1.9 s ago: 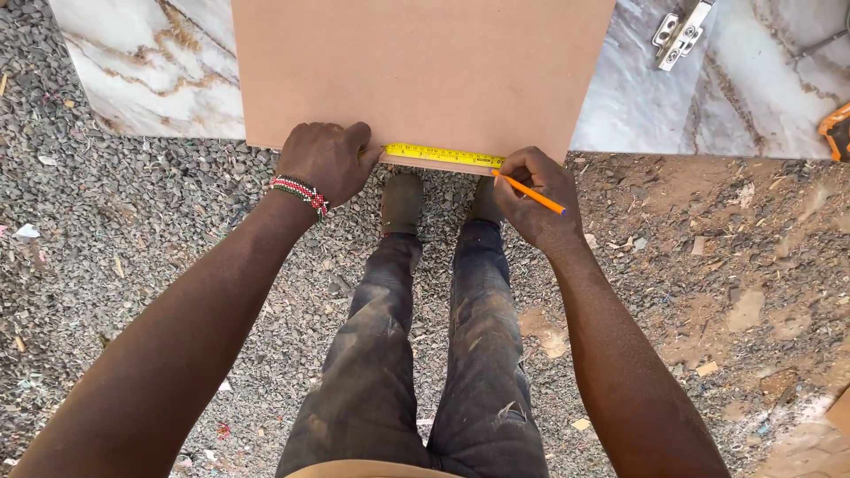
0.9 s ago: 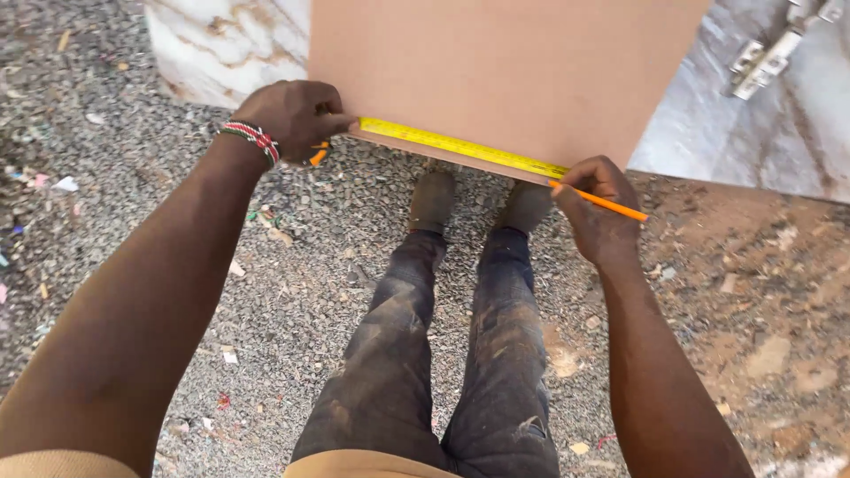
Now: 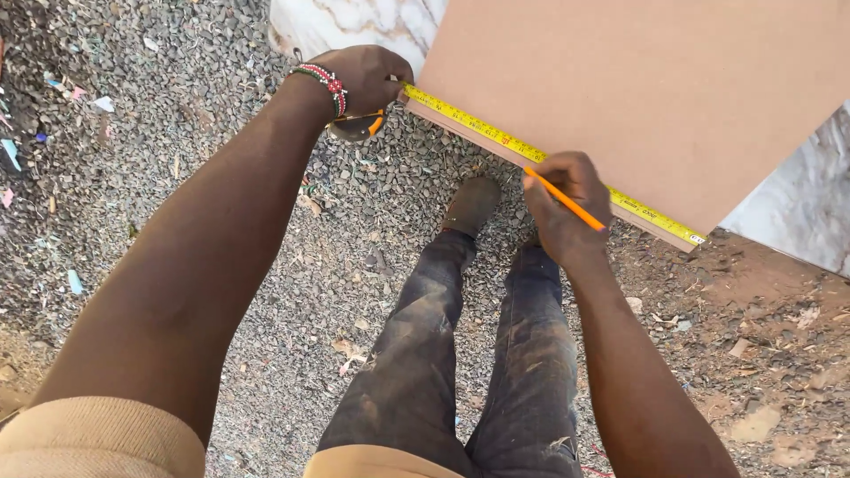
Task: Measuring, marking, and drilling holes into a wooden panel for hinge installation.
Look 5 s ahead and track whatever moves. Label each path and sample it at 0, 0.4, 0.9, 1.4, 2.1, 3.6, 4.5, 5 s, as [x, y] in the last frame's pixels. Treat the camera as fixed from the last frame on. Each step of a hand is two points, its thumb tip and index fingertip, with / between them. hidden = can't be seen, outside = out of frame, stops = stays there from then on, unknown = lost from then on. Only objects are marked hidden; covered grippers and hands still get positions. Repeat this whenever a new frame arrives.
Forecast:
orange and black tape measure: [359, 123] [360, 126] [367, 129] [365, 129] [337, 190] [609, 44] stops
orange pen: [564, 199] [506, 160] [501, 160] [500, 156] [612, 312] outside [691, 297] [693, 259]
metal cabinet hinge: outside outside outside outside outside outside [600, 241] [592, 241]
left hand: [397, 85]/[406, 93] [397, 87]/[408, 94] [399, 87]/[410, 94] [402, 86]/[411, 89] [404, 194]/[375, 182] [704, 214]/[715, 205] [617, 228]/[616, 232] [607, 227]/[603, 238]
right hand: [530, 179]/[540, 172] [479, 144]/[484, 138] [477, 141]/[480, 135] [475, 145]/[476, 142] [584, 296]/[584, 291] outside [716, 281]/[652, 270] [685, 244]/[677, 239]

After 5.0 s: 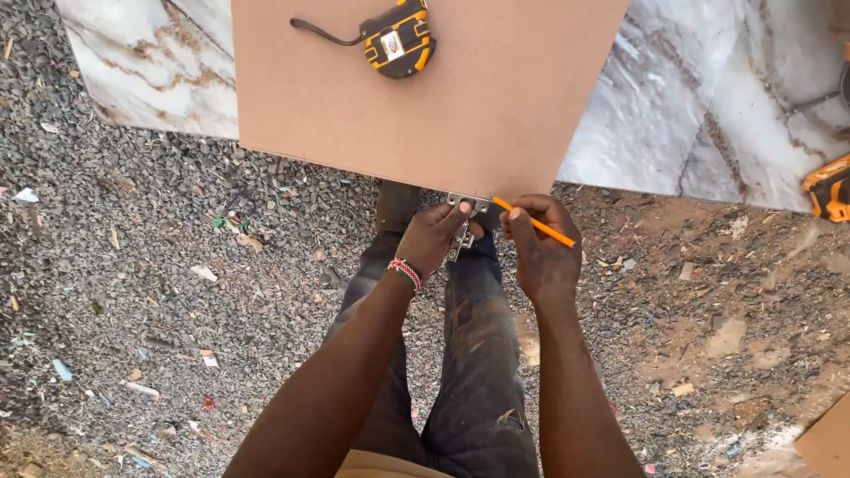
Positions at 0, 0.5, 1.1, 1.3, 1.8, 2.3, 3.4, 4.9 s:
orange and black tape measure: [397, 42] [397, 42] [397, 42] [397, 42] [397, 42] [397, 42] [814, 71] [787, 76]
orange pen: [534, 222] [512, 204] [532, 216] [540, 215] [569, 212] [662, 191] [849, 129] [831, 109]
metal cabinet hinge: [465, 222] [462, 223] [466, 219] [464, 222] [468, 220] [635, 178] [791, 124] [772, 156]
orange cordless drill: [830, 189] [830, 189] [830, 189] [830, 189] [830, 189] [830, 189] [830, 189] [646, 235]
left hand: [469, 206]/[476, 216] [473, 205]/[476, 222] [471, 202]/[470, 227] [471, 204]/[474, 224] [478, 207]/[484, 219] [596, 235]/[600, 164] [774, 93]/[761, 27] [472, 117]/[423, 61]
right hand: [521, 210]/[519, 206] [497, 194]/[493, 194] [514, 207]/[512, 204] [522, 204]/[519, 203] [551, 198]/[545, 196] [630, 180]/[661, 160] [830, 150]/outside [620, 288]/[620, 253]

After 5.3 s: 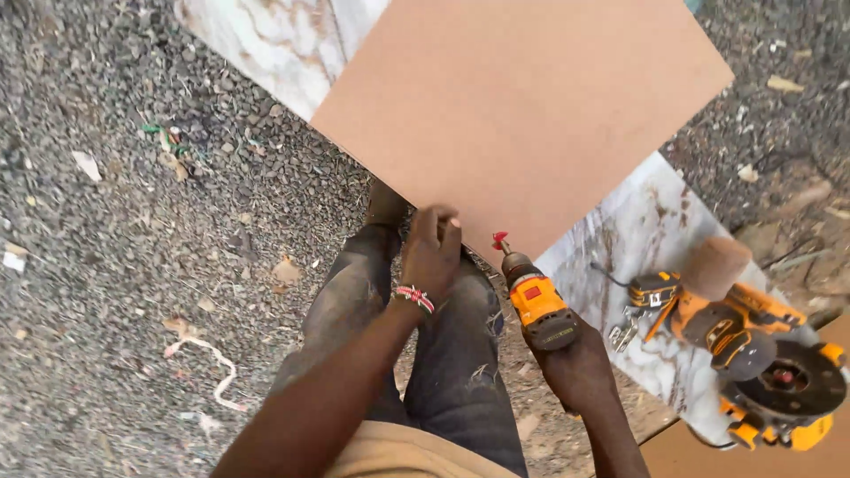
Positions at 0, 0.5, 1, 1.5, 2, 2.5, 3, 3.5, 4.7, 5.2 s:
orange cordless drill: [539, 305] [552, 305] [559, 300] [571, 293] [576, 286] [574, 286] [575, 288] [577, 287] [576, 275] [578, 273]
left hand: [456, 224]/[457, 222] [518, 254]/[520, 268] [502, 260]/[508, 265] [499, 254]/[507, 262] [504, 248]/[513, 259] [503, 247]/[512, 257] [503, 246]/[513, 258] [503, 247]/[512, 257] [518, 280]/[524, 267] [516, 278]/[524, 264]
right hand: [526, 332]/[543, 318] [538, 332]/[540, 303] [549, 328]/[544, 305] [571, 302]/[527, 274] [549, 308]/[528, 275] [543, 307]/[525, 279] [545, 306]/[527, 280] [546, 305]/[528, 273] [574, 291]/[575, 273] [575, 294]/[577, 275]

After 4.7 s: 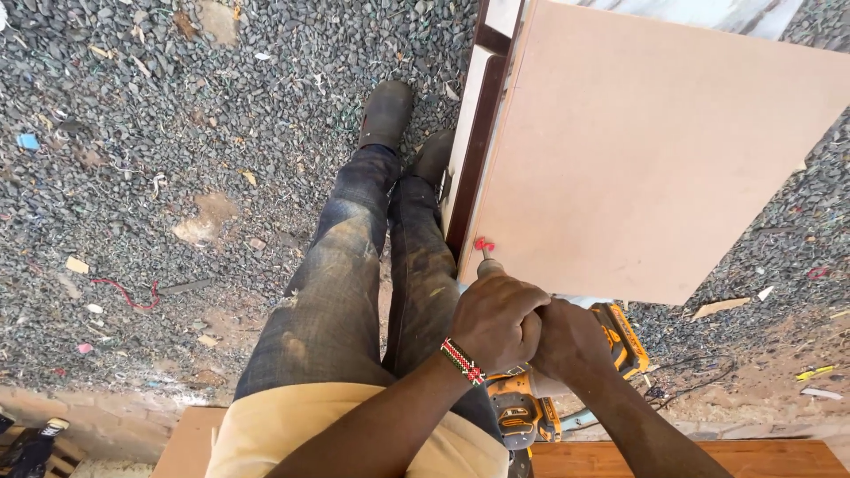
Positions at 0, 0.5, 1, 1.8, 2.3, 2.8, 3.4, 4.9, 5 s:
left hand: [530, 305]/[546, 302] [528, 302]/[545, 299] [503, 283]/[516, 277] [501, 277]/[510, 266] [527, 289]/[543, 296] [524, 302]/[532, 310] [516, 302]/[526, 312] [528, 310]/[532, 320] [524, 309]/[528, 318]
right hand: [524, 335]/[532, 322] [519, 336]/[528, 324] [512, 342]/[520, 310] [519, 335]/[523, 309] [520, 332]/[528, 324] [511, 336]/[524, 333] [502, 340]/[517, 336] stops

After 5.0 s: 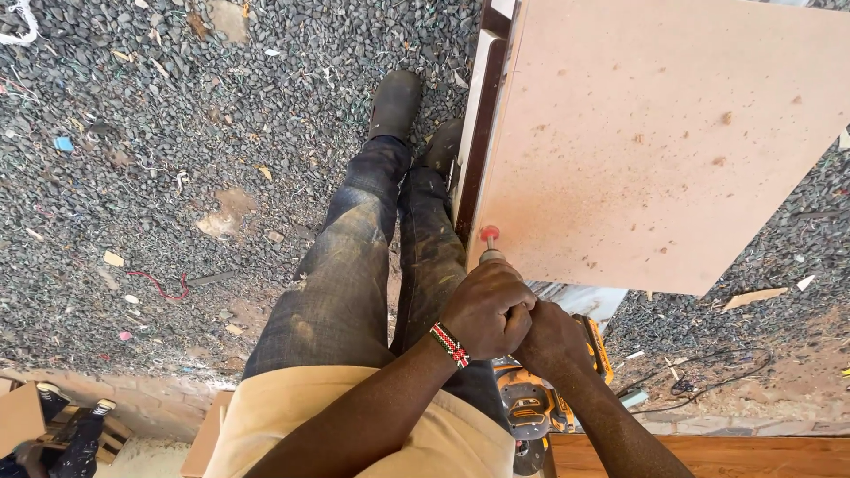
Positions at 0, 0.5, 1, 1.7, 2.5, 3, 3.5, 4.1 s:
left hand: [524, 301]/[528, 310] [507, 282]/[521, 296] [527, 279]/[538, 291] [544, 293]/[550, 299] [522, 294]/[528, 306] [521, 285]/[529, 297] [534, 285]/[543, 294] [538, 296]/[545, 302]
right hand: [508, 334]/[520, 331] [501, 324]/[514, 323] [519, 319]/[528, 321] [519, 323]/[528, 323] [511, 332]/[520, 335] [509, 324]/[516, 326] stops

